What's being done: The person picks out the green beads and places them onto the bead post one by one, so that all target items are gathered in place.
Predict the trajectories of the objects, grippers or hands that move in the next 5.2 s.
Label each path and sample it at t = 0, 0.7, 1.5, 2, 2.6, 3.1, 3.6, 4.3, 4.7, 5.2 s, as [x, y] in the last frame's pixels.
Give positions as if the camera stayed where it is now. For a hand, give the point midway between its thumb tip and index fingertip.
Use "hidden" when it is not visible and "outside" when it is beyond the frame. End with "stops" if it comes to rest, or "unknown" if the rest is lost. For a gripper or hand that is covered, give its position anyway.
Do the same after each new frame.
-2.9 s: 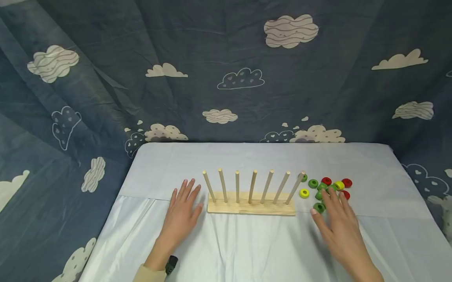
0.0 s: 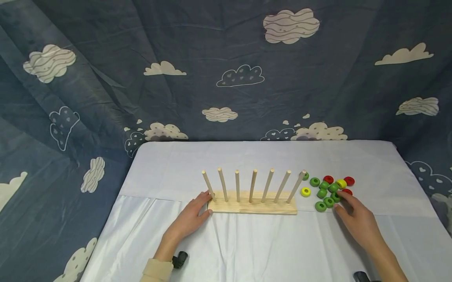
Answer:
green wooden bead: [335, 197] [335, 197] [338, 197] [343, 192] [342, 184] [339, 176] [331, 167] [315, 157] [306, 153] [292, 151]
right hand: [341, 196] [340, 197] [343, 197] [348, 190] [348, 181] [342, 174] [335, 167] [319, 157] [311, 155] [298, 155]

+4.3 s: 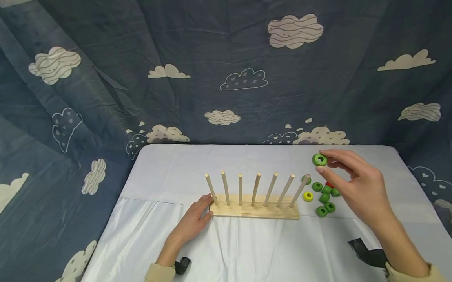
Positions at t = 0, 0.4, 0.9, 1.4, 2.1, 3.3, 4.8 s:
green wooden bead: [320, 161] [310, 157] [296, 154] [275, 153] [251, 159] [217, 160] [205, 172]
right hand: [323, 161] [315, 159] [302, 159] [283, 157] [258, 161] [224, 162] [212, 174]

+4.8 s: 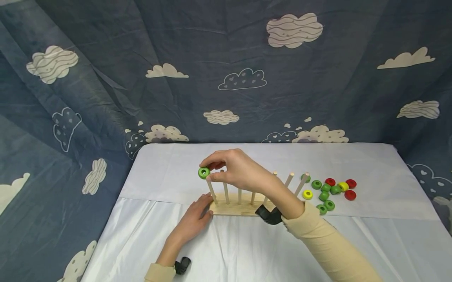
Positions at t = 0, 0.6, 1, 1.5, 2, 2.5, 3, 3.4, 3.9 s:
green wooden bead: [204, 172] [206, 174] [206, 176] [216, 202] stops
right hand: [211, 174] [213, 175] [214, 176] [214, 172] [220, 169] [228, 177] [237, 195] [245, 209] [257, 214]

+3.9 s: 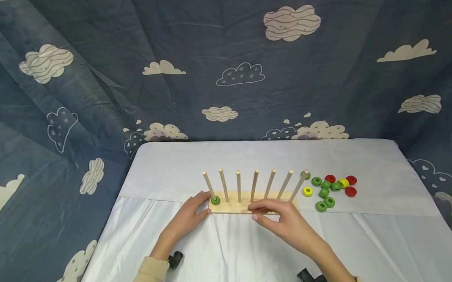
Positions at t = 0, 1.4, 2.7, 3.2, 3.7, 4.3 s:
right hand: [256, 212] [315, 214] [326, 204] [323, 207] [324, 208] [331, 203]

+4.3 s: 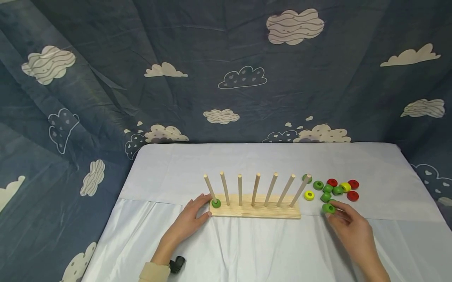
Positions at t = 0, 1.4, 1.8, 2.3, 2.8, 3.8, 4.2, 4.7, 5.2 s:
green wooden bead: [328, 208] [333, 175] [330, 169] [323, 162] [311, 154] [276, 151] [265, 150] [251, 153] [239, 154]
right hand: [333, 207] [337, 176] [334, 169] [327, 164] [317, 157] [283, 156] [271, 154] [258, 155] [245, 157]

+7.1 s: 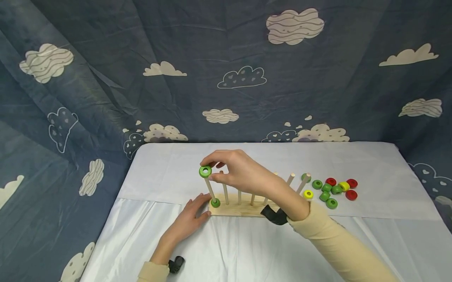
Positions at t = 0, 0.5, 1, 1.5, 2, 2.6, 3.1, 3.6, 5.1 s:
green wooden bead: [205, 171] [204, 174] [205, 176] [204, 176] [214, 200] stops
right hand: [212, 174] [212, 177] [212, 178] [212, 178] [213, 173] [219, 182] [232, 201] [249, 214] [324, 210]

